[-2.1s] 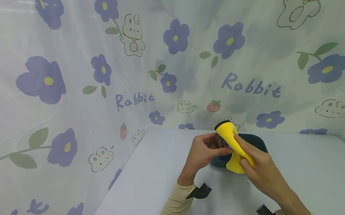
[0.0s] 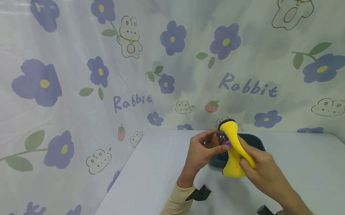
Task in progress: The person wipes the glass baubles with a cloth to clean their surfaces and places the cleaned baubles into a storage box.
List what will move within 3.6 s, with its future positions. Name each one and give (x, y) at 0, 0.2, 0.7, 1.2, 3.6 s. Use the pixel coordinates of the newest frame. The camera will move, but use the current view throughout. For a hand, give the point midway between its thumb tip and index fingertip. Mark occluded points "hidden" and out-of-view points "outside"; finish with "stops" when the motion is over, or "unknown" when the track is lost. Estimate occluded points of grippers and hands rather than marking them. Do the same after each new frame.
purple glass bauble: (221, 140) (222, 142) (229, 150) (230, 149) (244, 145)
left hand: (220, 139) (222, 143) (224, 154) (229, 149) (241, 147)

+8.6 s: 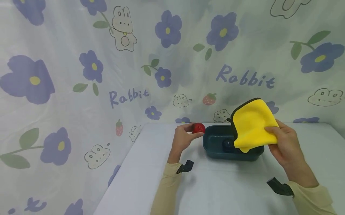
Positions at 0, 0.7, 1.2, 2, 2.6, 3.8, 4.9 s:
yellow cleaning cloth: hidden (232, 135) (233, 138) (233, 138) (230, 134) (235, 143) (233, 143)
red glass bauble: (198, 129) (220, 137) (222, 136) (224, 132) (217, 131) (227, 138) (221, 133)
left hand: (195, 129) (217, 137) (219, 135) (220, 131) (217, 132) (225, 140) (217, 130)

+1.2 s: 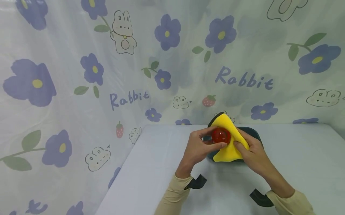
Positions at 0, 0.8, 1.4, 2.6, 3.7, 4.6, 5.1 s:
red glass bauble: (221, 137) (223, 133) (216, 132) (226, 139) (220, 133) (228, 143) (227, 141)
left hand: (218, 136) (219, 132) (217, 132) (224, 140) (216, 131) (226, 146) (225, 140)

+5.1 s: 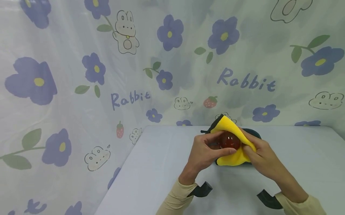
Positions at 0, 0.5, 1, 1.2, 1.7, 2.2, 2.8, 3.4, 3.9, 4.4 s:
yellow cleaning cloth: (237, 136) (234, 143) (234, 143) (233, 142) (228, 138) (233, 139) (232, 146) (229, 149) (232, 148) (234, 144)
red glass bauble: (230, 142) (225, 135) (221, 134) (220, 135) (220, 142) (227, 145) (226, 141) (224, 136) (221, 135) (221, 137)
left hand: (227, 142) (223, 134) (218, 132) (219, 134) (223, 145) (225, 146) (223, 141) (222, 136) (218, 132) (219, 136)

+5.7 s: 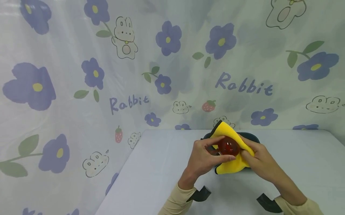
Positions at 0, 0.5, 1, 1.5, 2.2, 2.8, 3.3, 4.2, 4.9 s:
yellow cleaning cloth: (236, 145) (230, 151) (232, 150) (231, 144) (231, 144) (232, 149) (230, 148) (229, 143) (234, 141)
red glass bauble: (229, 147) (224, 140) (219, 139) (219, 144) (226, 150) (224, 144) (219, 138) (224, 150) (226, 146)
left hand: (226, 147) (221, 140) (216, 137) (221, 146) (224, 152) (221, 143) (218, 137) (225, 152) (224, 145)

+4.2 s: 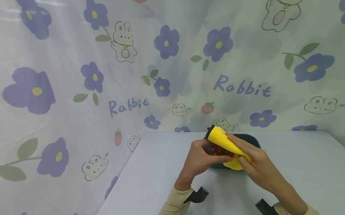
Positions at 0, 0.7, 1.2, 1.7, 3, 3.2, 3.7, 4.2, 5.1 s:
red glass bauble: (223, 152) (225, 148) (218, 141) (215, 142) (221, 144) (219, 142) (215, 138) (213, 140) (222, 148)
left hand: (224, 153) (222, 146) (215, 139) (216, 141) (218, 142) (216, 140) (212, 135) (214, 140) (222, 148)

